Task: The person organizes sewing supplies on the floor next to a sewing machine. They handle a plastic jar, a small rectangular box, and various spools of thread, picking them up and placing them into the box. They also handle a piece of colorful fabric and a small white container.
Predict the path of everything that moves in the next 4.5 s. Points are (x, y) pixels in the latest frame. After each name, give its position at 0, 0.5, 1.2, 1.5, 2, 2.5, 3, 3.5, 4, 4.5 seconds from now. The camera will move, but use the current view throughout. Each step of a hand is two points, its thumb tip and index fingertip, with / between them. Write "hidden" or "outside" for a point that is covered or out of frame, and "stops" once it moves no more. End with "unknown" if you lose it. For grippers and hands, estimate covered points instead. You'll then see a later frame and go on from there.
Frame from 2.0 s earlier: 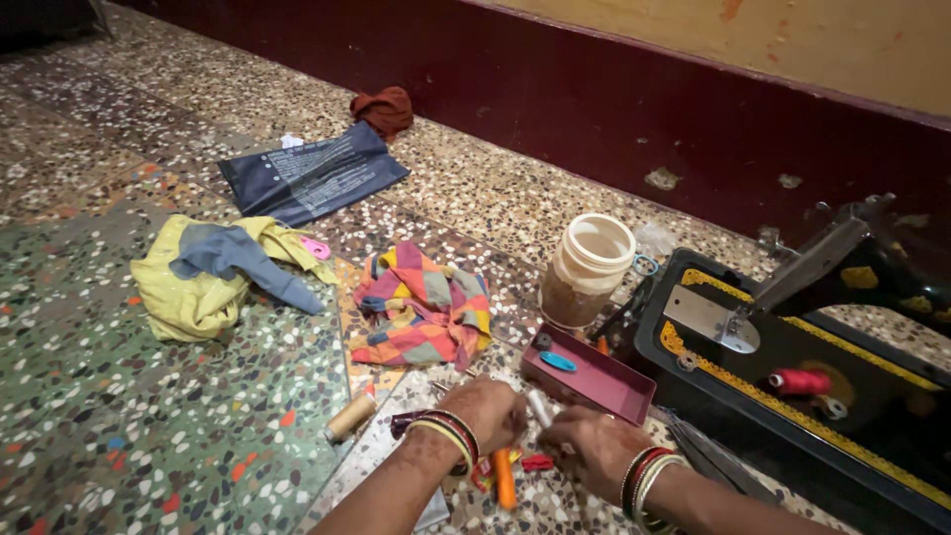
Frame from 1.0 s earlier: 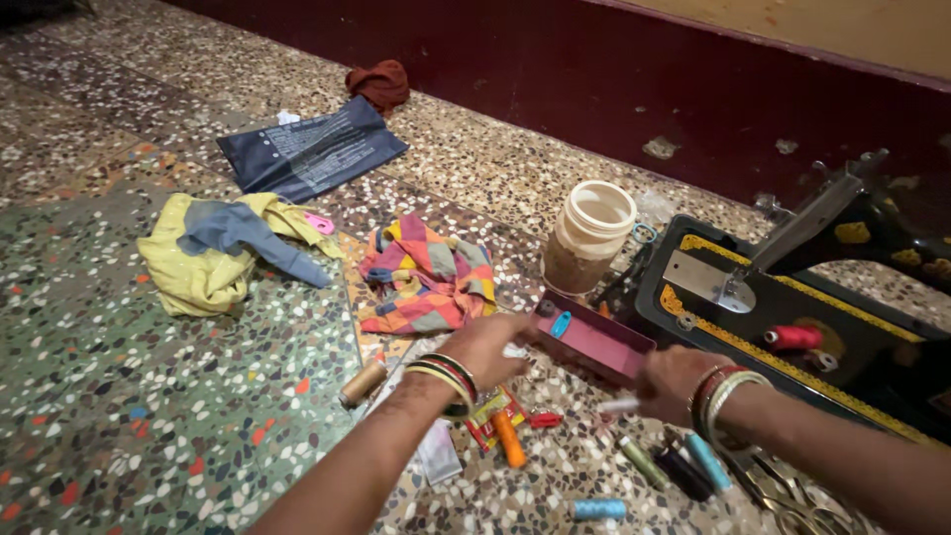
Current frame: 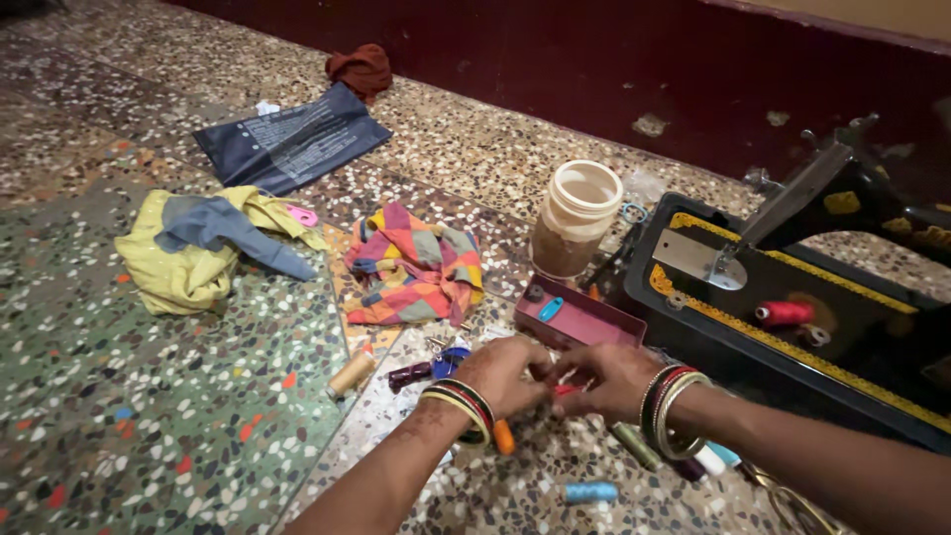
slim white thread spool: (651, 393) (674, 396) stops
small red plastic piece: (566, 391) (585, 315) (577, 318) (574, 320) (547, 317) (472, 236) (403, 162) stops
left hand: (543, 391)/(544, 380) (529, 329)/(532, 319) (532, 311)/(544, 300) (524, 320)/(539, 306) (540, 314)/(531, 288) (470, 222)/(463, 199) (479, 353)/(483, 331) (481, 349)/(477, 325) (482, 341)/(486, 320) (508, 320)/(505, 284)
right hand: (563, 401)/(556, 384) (592, 322)/(584, 310) (603, 304)/(596, 295) (581, 334)/(565, 313) (558, 325)/(555, 304) (533, 303)/(529, 288) (533, 338)/(530, 330) (524, 357)/(513, 344) (523, 343)/(517, 324) (522, 307)/(523, 289)

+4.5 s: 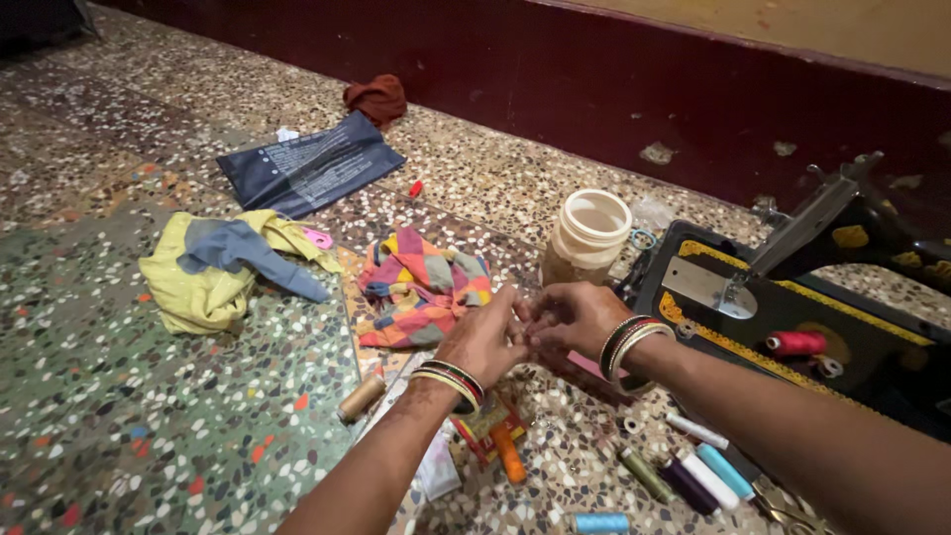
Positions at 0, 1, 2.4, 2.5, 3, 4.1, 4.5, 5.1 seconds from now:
small white packet: (525, 322) (583, 345) (572, 333) (577, 334) (570, 344) hidden hidden hidden
left hand: (524, 348)/(520, 312) (555, 367)/(554, 348) (539, 349)/(553, 329) (546, 358)/(557, 335) (536, 345)/(553, 331) (538, 368)/(552, 337) stops
right hand: (538, 336)/(539, 316) (603, 341)/(593, 337) (596, 341)/(578, 320) (591, 333)/(580, 299) (587, 349)/(588, 339) (579, 334)/(587, 330) (570, 349)/(574, 321) (578, 342)/(584, 328)

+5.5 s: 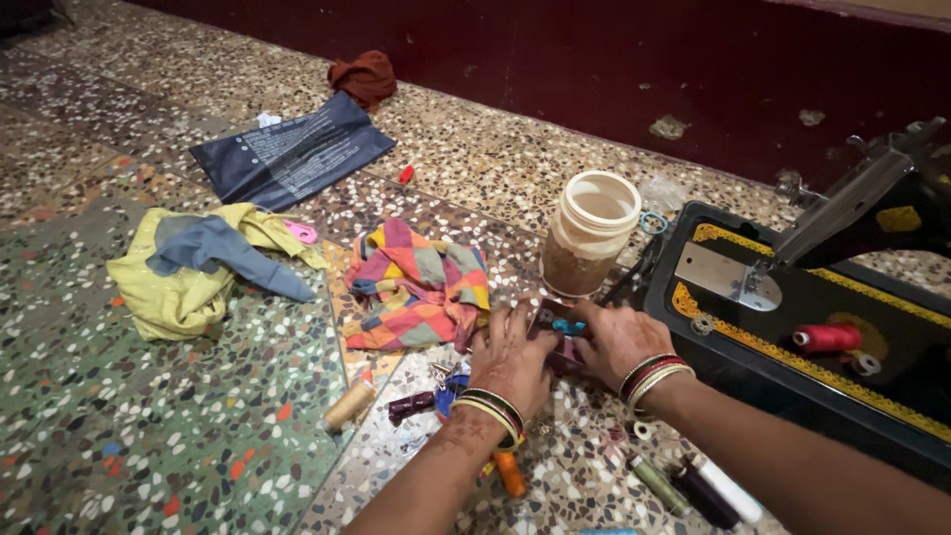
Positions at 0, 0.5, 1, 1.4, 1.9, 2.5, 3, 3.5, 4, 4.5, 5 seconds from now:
colorful checkered cloth: (416, 287) (416, 287) (416, 287) (416, 287) (416, 287) (416, 287) (433, 288) (415, 307) (404, 292) stops
small turquoise oval tool: (569, 325) (565, 327) (563, 336) (560, 344) stops
left hand: (542, 376)/(553, 339) (541, 375)/(546, 340) (461, 349)/(453, 344) (443, 395)/(442, 379) (447, 372)/(446, 360) (462, 340)/(489, 321) (493, 313)/(501, 279) (423, 296)/(431, 285) (446, 377)/(449, 369) (466, 367)/(466, 354) (490, 341)/(486, 335)
right hand: (578, 342)/(581, 317) (588, 339)/(581, 330) (519, 365)/(520, 356) (484, 398)/(482, 379) (485, 377)/(480, 362) (526, 347)/(539, 349) (514, 303)/(524, 295) (515, 300)/(524, 299) (513, 335)/(532, 337) (526, 323)/(529, 331) (518, 318)/(531, 315)

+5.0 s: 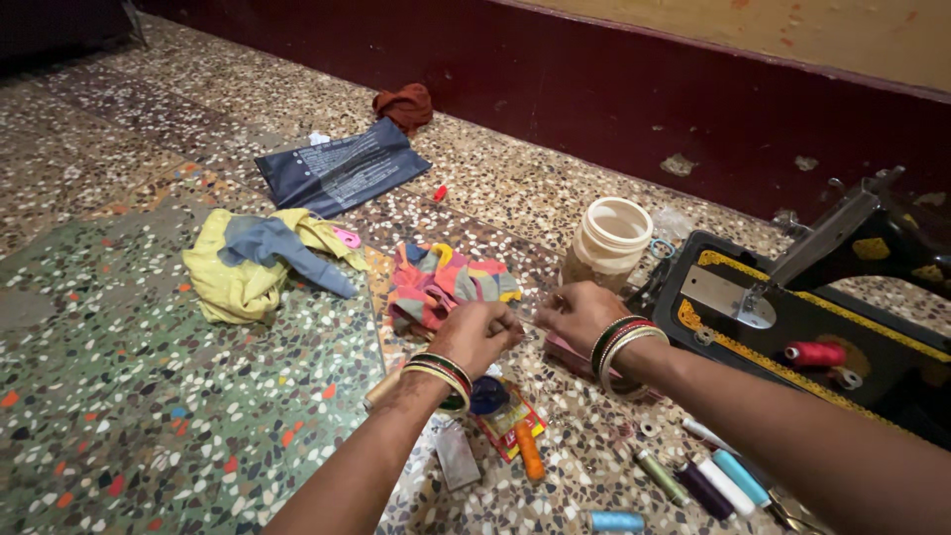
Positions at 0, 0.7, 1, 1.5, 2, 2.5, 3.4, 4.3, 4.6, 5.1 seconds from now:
colorful checkered cloth: (450, 287) (450, 287) (450, 287) (455, 287) (453, 299) (451, 295) (449, 285) (445, 286) (442, 253) (445, 283)
needle with thread: (530, 317) (537, 325) (537, 326) (535, 329) (512, 300) (490, 273) (488, 256) (504, 230) (528, 241) (542, 258)
left hand: (517, 337)/(513, 332) (522, 330)/(521, 321) (491, 320)/(495, 316) (482, 346)/(488, 318) (506, 305)/(514, 285) (473, 272)/(479, 261) (460, 252)/(472, 238) (453, 230)/(462, 219) (447, 177)/(465, 164) (443, 181)/(469, 166)
right hand: (542, 318)/(553, 318) (541, 334)/(554, 328) (546, 320)/(556, 320) (544, 328)/(557, 328) (514, 299)/(517, 298) (494, 276)/(509, 275) (492, 255)/(489, 257) (514, 225)/(517, 229) (539, 237)/(539, 243) (551, 256)/(553, 262)

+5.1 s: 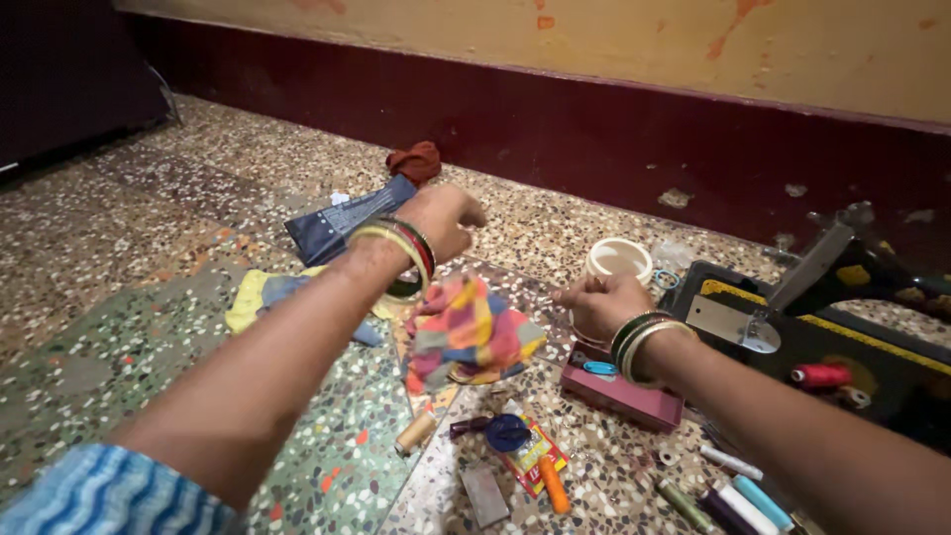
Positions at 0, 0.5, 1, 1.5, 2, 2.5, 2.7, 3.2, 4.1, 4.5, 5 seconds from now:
colorful checkered cloth: (468, 333) (471, 301) stops
needle with thread: (551, 299) (617, 269) (628, 287) (616, 288) (628, 281) (639, 276) (648, 280) (639, 288) (639, 285) (643, 283) (643, 276)
left hand: (458, 235)/(480, 220) (617, 247)/(632, 239) (621, 287)/(604, 280) (586, 280)/(608, 283) (618, 270)/(616, 270) (634, 263)/(642, 258) (640, 265)/(647, 263) (623, 276)/(619, 259) (623, 277)/(624, 274) (635, 287)/(638, 282) (639, 274)/(636, 268)
right hand: (559, 297)/(561, 302) (634, 270)/(627, 281) (636, 296)/(631, 294) (659, 296)/(624, 292) (641, 288)/(630, 289) (649, 286)/(640, 288) (653, 293)/(645, 291) (664, 299)/(653, 297) (655, 291)/(639, 300) (667, 286)/(641, 290) (654, 281)/(635, 282)

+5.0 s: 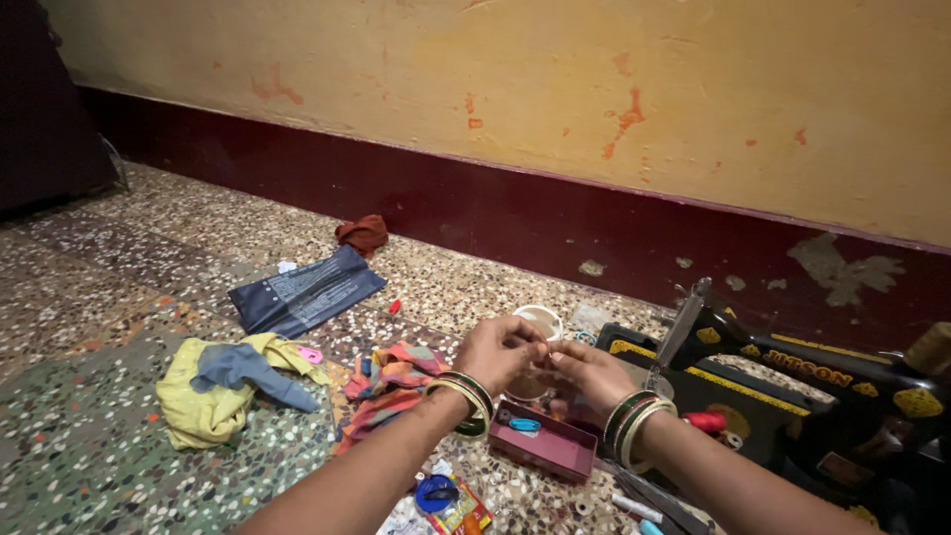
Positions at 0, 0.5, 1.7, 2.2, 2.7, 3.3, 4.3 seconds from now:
needle with thread: (548, 351) (553, 379) (551, 377) (542, 366) (558, 356) (563, 360) (558, 406)
left hand: (542, 350)/(541, 344) (538, 366)/(553, 321) (540, 376)/(540, 366) (528, 357)/(533, 348) (544, 359)/(537, 359) (545, 356)/(540, 364) (540, 398)/(545, 391)
right hand: (558, 355)/(545, 355) (552, 375)/(539, 375) (557, 375)/(546, 383) (554, 375)/(544, 379) (557, 358)/(552, 371) (572, 363)/(569, 361) (572, 413)/(572, 414)

